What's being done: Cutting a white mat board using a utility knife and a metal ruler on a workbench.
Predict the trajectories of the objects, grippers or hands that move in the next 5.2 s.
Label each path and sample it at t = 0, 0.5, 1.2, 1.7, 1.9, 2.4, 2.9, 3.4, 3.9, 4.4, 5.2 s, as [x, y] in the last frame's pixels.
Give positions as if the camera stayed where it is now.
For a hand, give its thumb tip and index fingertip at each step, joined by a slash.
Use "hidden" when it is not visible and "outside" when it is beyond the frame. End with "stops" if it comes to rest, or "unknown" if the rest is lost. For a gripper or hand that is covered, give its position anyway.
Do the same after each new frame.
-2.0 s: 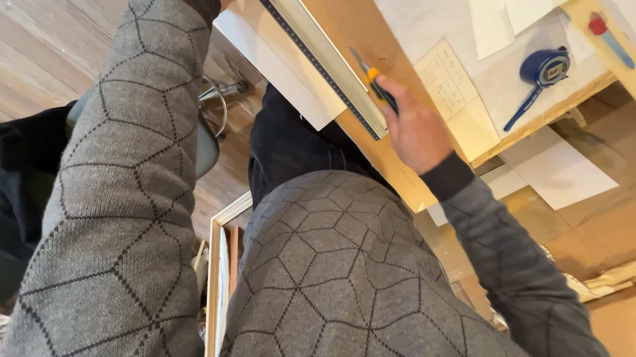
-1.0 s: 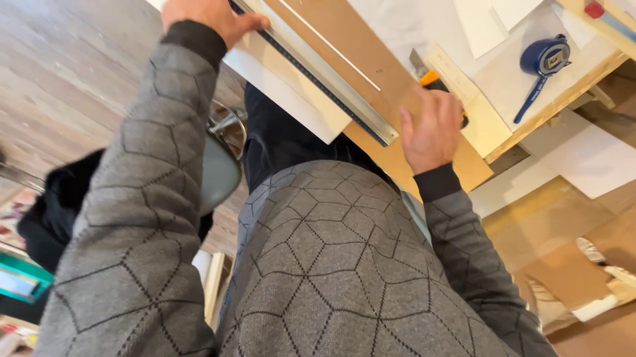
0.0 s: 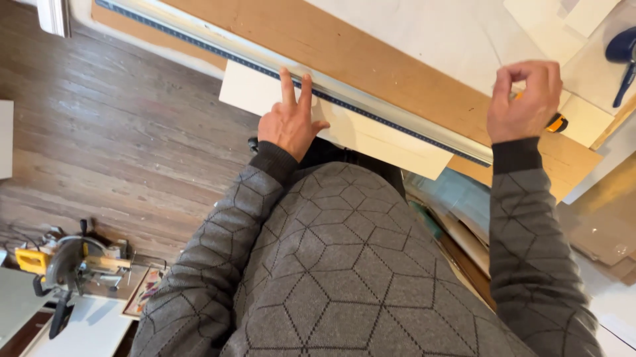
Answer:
long metal ruler: [298, 77] [297, 76] [336, 92] [342, 94] [341, 93] [337, 90] [330, 86] [332, 87] [336, 96] stops
left hand: [326, 126]/[305, 74] [321, 123]/[309, 73] [259, 77]/[263, 47] [255, 75]/[255, 39] [254, 75]/[255, 39] [254, 71]/[251, 35] [252, 69]/[247, 32] [254, 67]/[250, 32] [250, 81]/[252, 49] [245, 84]/[244, 54] [238, 88]/[243, 70]

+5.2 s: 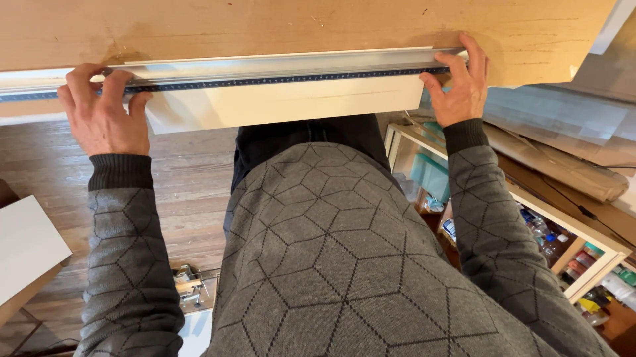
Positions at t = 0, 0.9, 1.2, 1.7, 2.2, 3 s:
black and orange utility knife: outside outside outside outside outside [410, 1]
long metal ruler: [237, 74] [229, 64] [208, 69] [196, 80] [242, 73] [259, 70]
left hand: [142, 112]/[131, 93] [144, 91]/[129, 66] [191, 86]/[169, 65] [239, 76]/[169, 69] [256, 67]/[223, 73] [259, 66]/[231, 73]
right hand: [424, 78]/[440, 63] [432, 76]/[443, 57] [422, 78]/[431, 61] [391, 89]/[388, 66] [377, 104]/[364, 74] [425, 27]/outside

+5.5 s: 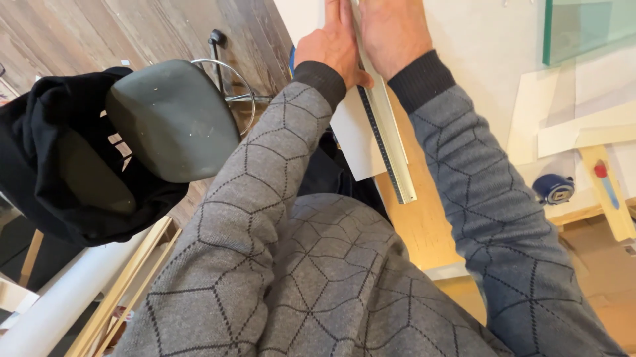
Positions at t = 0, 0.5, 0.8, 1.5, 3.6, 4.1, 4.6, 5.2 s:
black and orange utility knife: hidden [380, 39] [392, 78] [418, 163] hidden hidden hidden [382, 88]
left hand: [367, 83]/outside [368, 78]/[340, 19] [368, 75]/[343, 35] [369, 71]/[346, 42] [367, 87]/outside [364, 88]/outside [362, 83]/outside [360, 75]/[336, 43]
right hand: [364, 10]/outside [383, 69]/[382, 27] [396, 111]/[398, 75] [420, 189]/[423, 164] unknown

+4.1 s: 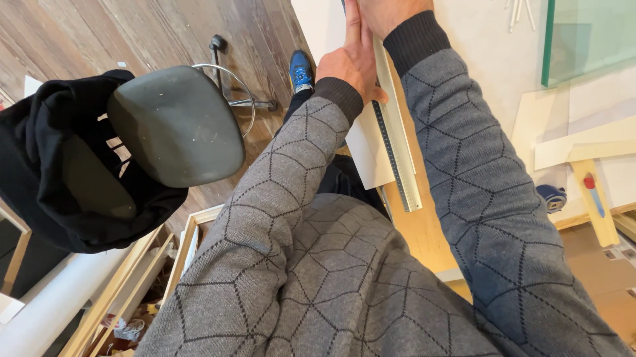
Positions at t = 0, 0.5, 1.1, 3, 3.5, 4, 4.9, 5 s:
black and orange utility knife: hidden hidden [416, 114] hidden hidden hidden [426, 166] [430, 181]
left hand: [382, 101]/[356, 4] [381, 96]/[357, 11] [379, 88]/[357, 57] [377, 98]/outside [377, 101]/[348, 1] [375, 95]/[348, 3] [378, 81]/[353, 55] [379, 80]/[354, 54]

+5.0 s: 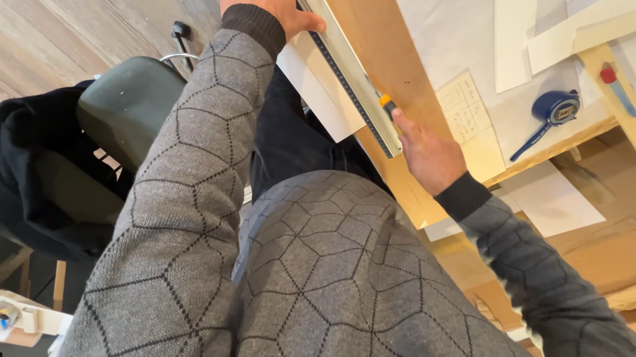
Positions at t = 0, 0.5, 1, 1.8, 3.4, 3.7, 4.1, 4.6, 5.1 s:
black and orange utility knife: [392, 111] [409, 141] [429, 160] [428, 63] [459, 136] stops
long metal ruler: [318, 24] [317, 24] [319, 20] [316, 11] outside outside outside [330, 1] [338, 14]
thin white mat strip: hidden hidden hidden [372, 30] [503, 6] hidden hidden hidden hidden
left hand: [323, 22]/[290, 1] [321, 22]/[291, 2] [325, 21]/outside [325, 23]/outside [300, 66]/outside [297, 46]/outside [294, 7]/outside outside outside
right hand: [402, 141]/[399, 112] [417, 169]/[415, 141] [429, 177]/[435, 150] [418, 89]/[444, 50] [494, 56]/[507, 48] unknown

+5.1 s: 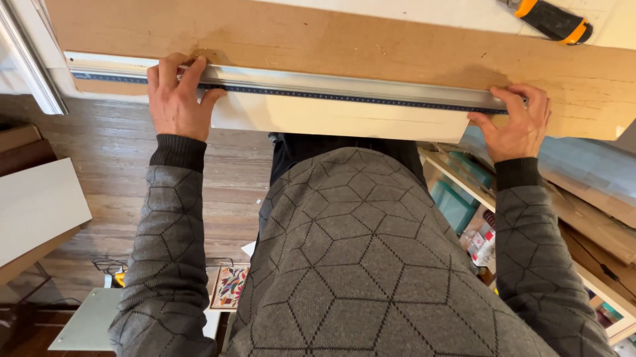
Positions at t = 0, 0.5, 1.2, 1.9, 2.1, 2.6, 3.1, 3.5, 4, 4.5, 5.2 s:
long metal ruler: [296, 85] [300, 86] [298, 83] [297, 83] [296, 83] [297, 85] [303, 87] [307, 93] [301, 84] [297, 83] [284, 76]
left hand: [220, 96]/[202, 66] [222, 94]/[204, 64] [220, 93]/[197, 59] [219, 93]/[196, 61] [219, 93]/[197, 61] [220, 94]/[196, 63] [223, 102]/[202, 75] [216, 114]/[200, 86] [216, 100]/[194, 67] [211, 93]/[189, 64] [245, 92]/[230, 68]
right hand: [471, 119]/[494, 99] [471, 120]/[495, 104] [474, 120]/[496, 103] [475, 119]/[496, 102] [475, 121]/[495, 102] [474, 119]/[495, 102] [476, 116]/[499, 97] [474, 118]/[496, 95] [470, 116]/[493, 97] [475, 118]/[493, 98] [467, 105]/[484, 84]

